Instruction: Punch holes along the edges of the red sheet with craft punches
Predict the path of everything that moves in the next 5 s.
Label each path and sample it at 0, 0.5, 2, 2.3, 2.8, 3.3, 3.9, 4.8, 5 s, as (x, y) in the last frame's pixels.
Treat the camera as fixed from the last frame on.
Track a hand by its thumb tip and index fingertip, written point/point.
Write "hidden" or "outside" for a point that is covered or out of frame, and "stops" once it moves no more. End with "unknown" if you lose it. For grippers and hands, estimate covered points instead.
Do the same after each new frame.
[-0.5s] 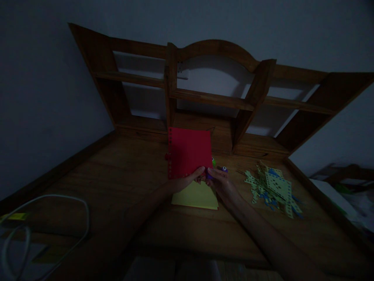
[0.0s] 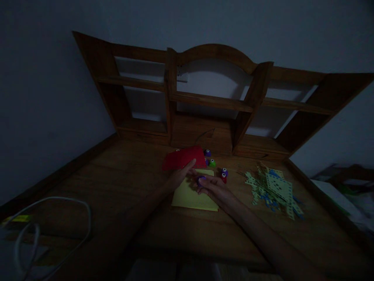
red paper sheet: (185, 159) hidden (183, 157) (205, 165) (208, 153) (199, 142) (185, 134) (179, 130) (179, 131)
purple craft punch: (201, 181) (209, 176) (218, 168) (222, 167) (225, 163) (219, 167) (224, 166) (221, 156) (219, 161)
right hand: (200, 181)/(195, 181) (211, 166)/(202, 174) (221, 168)/(214, 164) (227, 166)/(217, 164) (225, 166)/(220, 159) (217, 169)/(216, 167) (222, 166)/(221, 160) (220, 161)/(217, 159) (214, 165)/(211, 159)

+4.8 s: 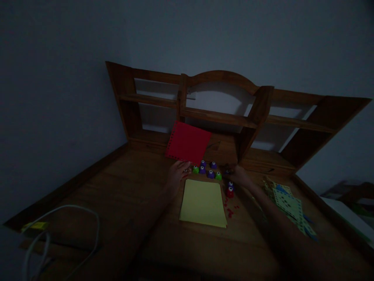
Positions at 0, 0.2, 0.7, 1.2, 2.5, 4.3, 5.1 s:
red paper sheet: (189, 143) (189, 144) (189, 143) (191, 145) (208, 156) (212, 159) (204, 175)
green craft punch: (219, 176) (219, 176) (220, 174) (215, 190) stops
left hand: (190, 163)/(190, 163) (191, 164)/(191, 164) (192, 164)/(191, 164) (194, 165)/(192, 167) (207, 177)/(204, 182) (209, 179)/(203, 185) (211, 184)/(207, 192)
right hand: (226, 174)/(224, 171) (220, 178)/(218, 171) (218, 175)/(219, 171) (213, 196)/(214, 188) (216, 193)/(217, 184) (215, 194)/(215, 186) (217, 190)/(215, 187)

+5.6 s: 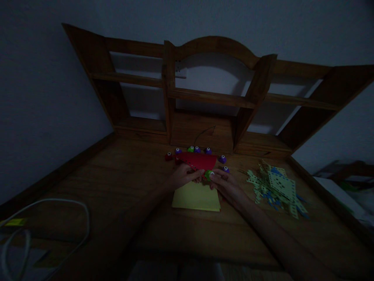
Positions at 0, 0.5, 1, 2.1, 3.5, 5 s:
left hand: (204, 171)/(201, 178) (205, 173)/(202, 175) (207, 177)/(204, 178) (200, 163)/(192, 175) (203, 168)/(196, 180) (203, 169)/(201, 174)
right hand: (211, 176)/(210, 173) (211, 178)/(210, 174) (211, 180)/(208, 175) (207, 183)/(208, 175) (209, 178)/(207, 173) (206, 183)/(207, 178)

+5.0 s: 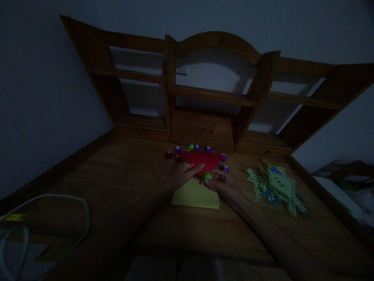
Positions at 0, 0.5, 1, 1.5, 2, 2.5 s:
green craft punch: (207, 177) (208, 181) (212, 175) (212, 173) (237, 167) (239, 165)
left hand: (204, 166)/(202, 172) (199, 161)/(199, 168) (197, 158)/(196, 164) (196, 158)/(195, 165) (196, 159)/(196, 164) (199, 163)/(198, 162)
right hand: (207, 181)/(207, 176) (209, 175)/(204, 182) (215, 166)/(204, 176) (216, 168)/(210, 174) (233, 167)/(233, 165) (235, 163)/(234, 164)

